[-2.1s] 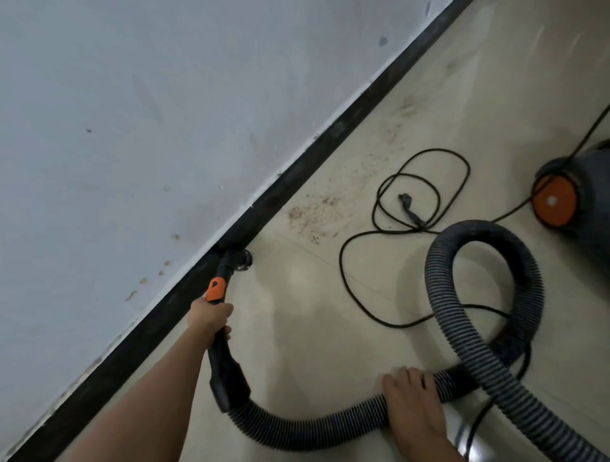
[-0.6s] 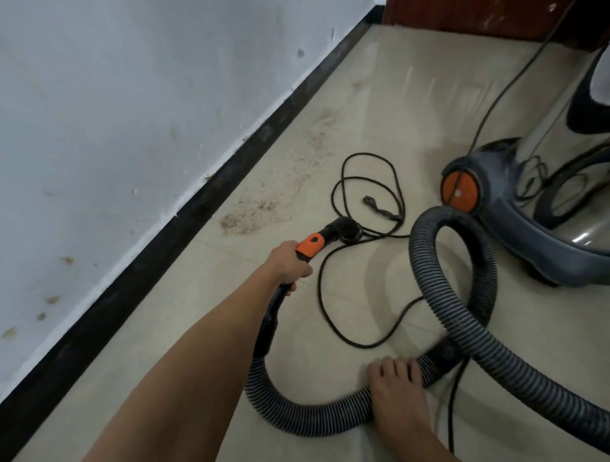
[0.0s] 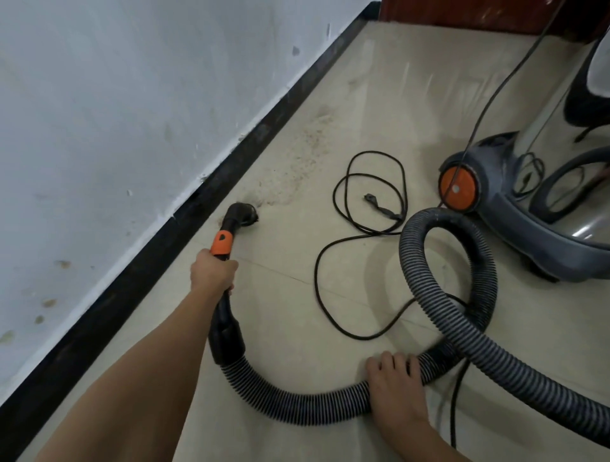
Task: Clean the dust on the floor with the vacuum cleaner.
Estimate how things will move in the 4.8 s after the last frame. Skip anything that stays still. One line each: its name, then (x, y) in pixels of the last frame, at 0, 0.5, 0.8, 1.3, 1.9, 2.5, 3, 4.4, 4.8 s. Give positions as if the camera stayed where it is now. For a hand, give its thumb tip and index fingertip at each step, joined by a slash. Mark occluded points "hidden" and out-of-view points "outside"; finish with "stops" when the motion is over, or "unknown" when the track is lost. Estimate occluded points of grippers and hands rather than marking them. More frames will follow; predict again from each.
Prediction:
ribbed vacuum hose with black and orange nozzle handle: (227, 343) (216, 401) (203, 379) (219, 325) (217, 352) (223, 316) (225, 311) (346, 379) (301, 375)
left hand: (231, 265)/(218, 260) (222, 310)/(213, 305) (191, 300)/(181, 299) (214, 258)/(201, 256) (237, 271)/(229, 267) (227, 247)/(215, 244) (222, 245)/(209, 243) (393, 306)/(386, 290) (339, 297)/(330, 284)
right hand: (377, 375)/(374, 373) (378, 383)/(380, 389) (376, 386)/(378, 392) (377, 375)/(379, 382) (369, 378)/(372, 384) (368, 370)/(370, 377) (373, 365)/(374, 373) (478, 454)/(472, 444) (444, 420)/(438, 401)

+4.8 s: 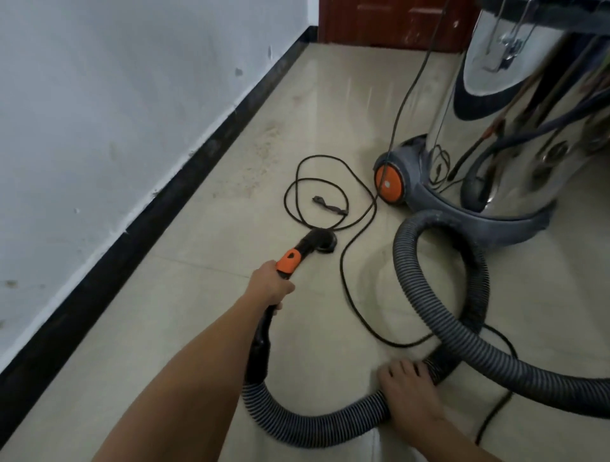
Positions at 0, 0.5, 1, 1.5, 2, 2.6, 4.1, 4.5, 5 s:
ribbed vacuum hose with black and orange nozzle handle: (258, 362) (143, 432) (186, 185) outside outside outside outside (231, 142) (234, 255)
gray and steel canister vacuum cleaner: (510, 119) (510, 119) (510, 119) (510, 119) (588, 18) outside (423, 84) stops
left hand: (288, 287)/(280, 277) (163, 355)/(155, 352) (196, 98)/(184, 100) outside outside outside (317, 1)/outside (207, 132)/(195, 134) (217, 228)/(210, 229)
right hand: (386, 380)/(382, 366) (373, 443)/(354, 412) (601, 284)/(526, 233) outside outside outside outside (289, 143)/(293, 146) (282, 224)/(292, 235)

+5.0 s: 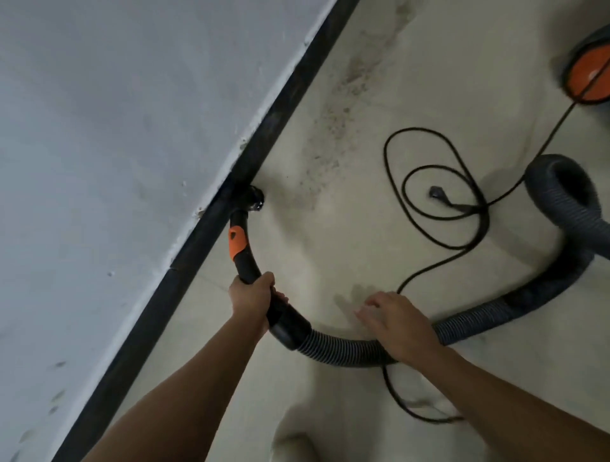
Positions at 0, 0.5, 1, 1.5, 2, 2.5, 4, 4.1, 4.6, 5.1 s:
ribbed vacuum hose with black and orange nozzle handle: (290, 328) (312, 351) (288, 307) (290, 300) (283, 274) (310, 281) (288, 235) (288, 232) (288, 235) (312, 221)
left hand: (272, 285)/(264, 281) (309, 302)/(303, 295) (280, 267)/(275, 263) (295, 261)/(289, 252) (279, 238)/(272, 233) (314, 241)/(308, 234) (295, 196)/(286, 190) (294, 193)/(285, 185) (292, 192)/(285, 187) (307, 179)/(298, 178)
right hand: (354, 309)/(364, 306) (393, 287)/(396, 264) (398, 293)/(410, 263) (384, 282)/(408, 248) (382, 280)/(406, 246) (380, 280)/(408, 242) (364, 260)/(409, 222) (373, 259)/(407, 227) (373, 206)/(367, 190) (404, 165)/(413, 168)

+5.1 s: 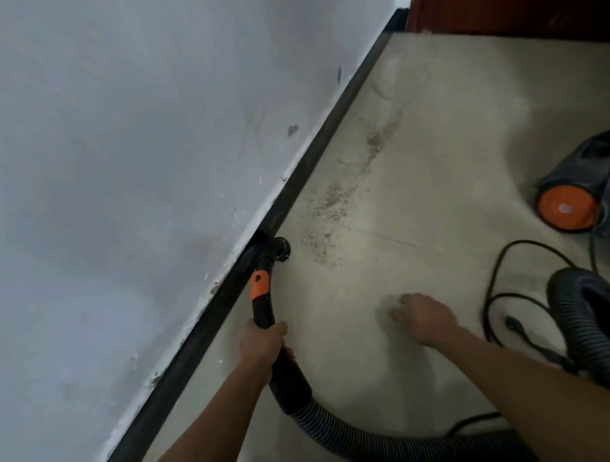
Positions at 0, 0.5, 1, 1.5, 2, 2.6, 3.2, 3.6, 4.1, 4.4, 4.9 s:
ribbed vacuum hose with black and orange nozzle handle: (291, 389) (311, 329) (322, 301) (280, 356) (292, 360) (296, 404) (317, 366) (290, 358) (299, 302) (292, 302) (313, 332)
left hand: (285, 332)/(275, 329) (301, 285)/(293, 283) (309, 262)/(293, 259) (278, 306)/(272, 303) (299, 303)/(294, 302) (308, 338)/(303, 336) (326, 310)/(321, 308) (285, 303)/(279, 303) (301, 259)/(294, 257) (297, 256)/(292, 255) (327, 279)/(322, 276)
right hand: (392, 308)/(402, 306) (338, 351)/(357, 384) (428, 366)/(450, 360) (435, 295)/(432, 307) (430, 323)/(430, 335) (426, 332)/(424, 348) (467, 340)/(467, 359) (450, 325)/(452, 341) (454, 316)/(458, 332) (434, 296)/(438, 309) (433, 285)/(433, 297)

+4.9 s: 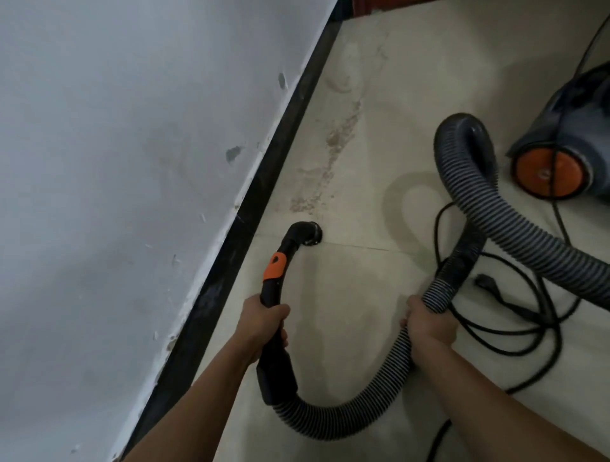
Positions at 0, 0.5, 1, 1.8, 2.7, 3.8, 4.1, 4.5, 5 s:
ribbed vacuum hose with black and orange nozzle handle: (277, 379) (289, 339) (298, 355) (263, 324) (291, 337) (245, 379) (284, 371) (245, 378) (254, 316)
left hand: (285, 315)/(280, 312) (300, 283)/(294, 279) (281, 298)/(275, 297) (268, 273)/(263, 271) (312, 283)/(305, 273) (262, 318)/(256, 317) (304, 312)/(298, 303) (243, 318)/(235, 322) (253, 264)/(247, 265)
right hand: (409, 298)/(414, 309) (435, 316)/(435, 334) (447, 314)/(474, 338) (402, 294)/(420, 310) (418, 307)/(429, 321) (378, 310)/(384, 323) (407, 317)/(414, 333) (390, 315)/(400, 326) (396, 296)/(414, 310)

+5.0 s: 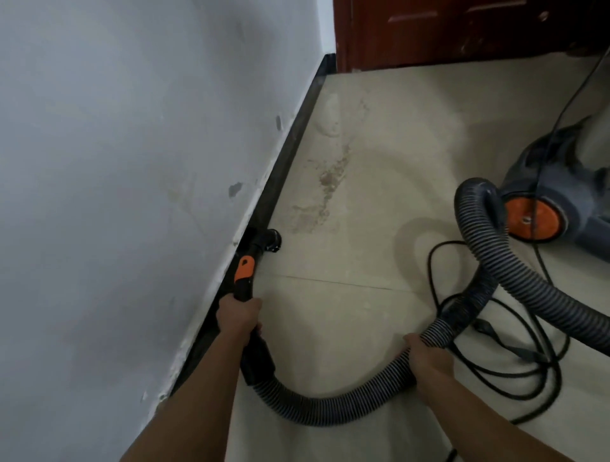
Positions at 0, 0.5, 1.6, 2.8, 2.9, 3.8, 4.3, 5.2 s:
ribbed vacuum hose with black and orange nozzle handle: (257, 363) (255, 334) (266, 327) (272, 331) (267, 323) (277, 302) (290, 282) (297, 301)
left hand: (257, 304)/(248, 306) (261, 286)/(256, 285) (266, 277)/(259, 277) (271, 282)/(266, 281) (264, 277)/(259, 277) (285, 258)/(279, 255) (305, 242)/(300, 238) (316, 258)/(311, 251)
right hand: (406, 336)/(422, 350) (404, 329)/(419, 344) (399, 318)/(415, 330) (397, 311)/(408, 320) (397, 310)/(408, 321) (393, 306)/(404, 315) (393, 303)/(404, 313) (410, 310)/(427, 318)

